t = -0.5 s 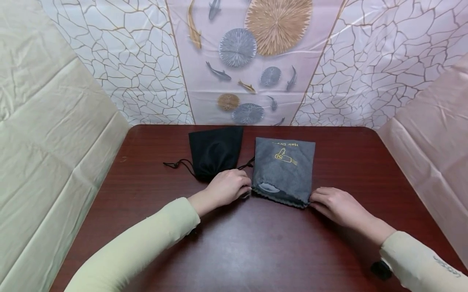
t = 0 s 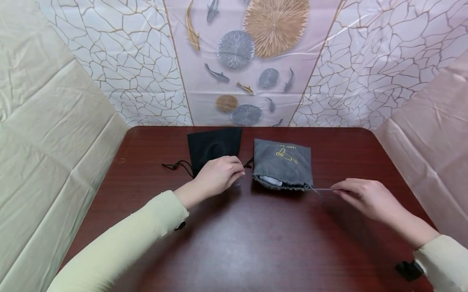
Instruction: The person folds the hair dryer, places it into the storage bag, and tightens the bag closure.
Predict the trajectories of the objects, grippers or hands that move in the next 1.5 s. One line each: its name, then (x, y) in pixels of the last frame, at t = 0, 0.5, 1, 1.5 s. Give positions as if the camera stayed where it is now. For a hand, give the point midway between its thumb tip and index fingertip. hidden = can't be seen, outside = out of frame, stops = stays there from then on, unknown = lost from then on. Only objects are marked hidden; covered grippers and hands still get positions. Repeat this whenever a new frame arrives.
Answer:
left hand: (248, 174) (232, 162) (220, 167) (237, 176)
right hand: (336, 190) (368, 186) (380, 181) (347, 170)

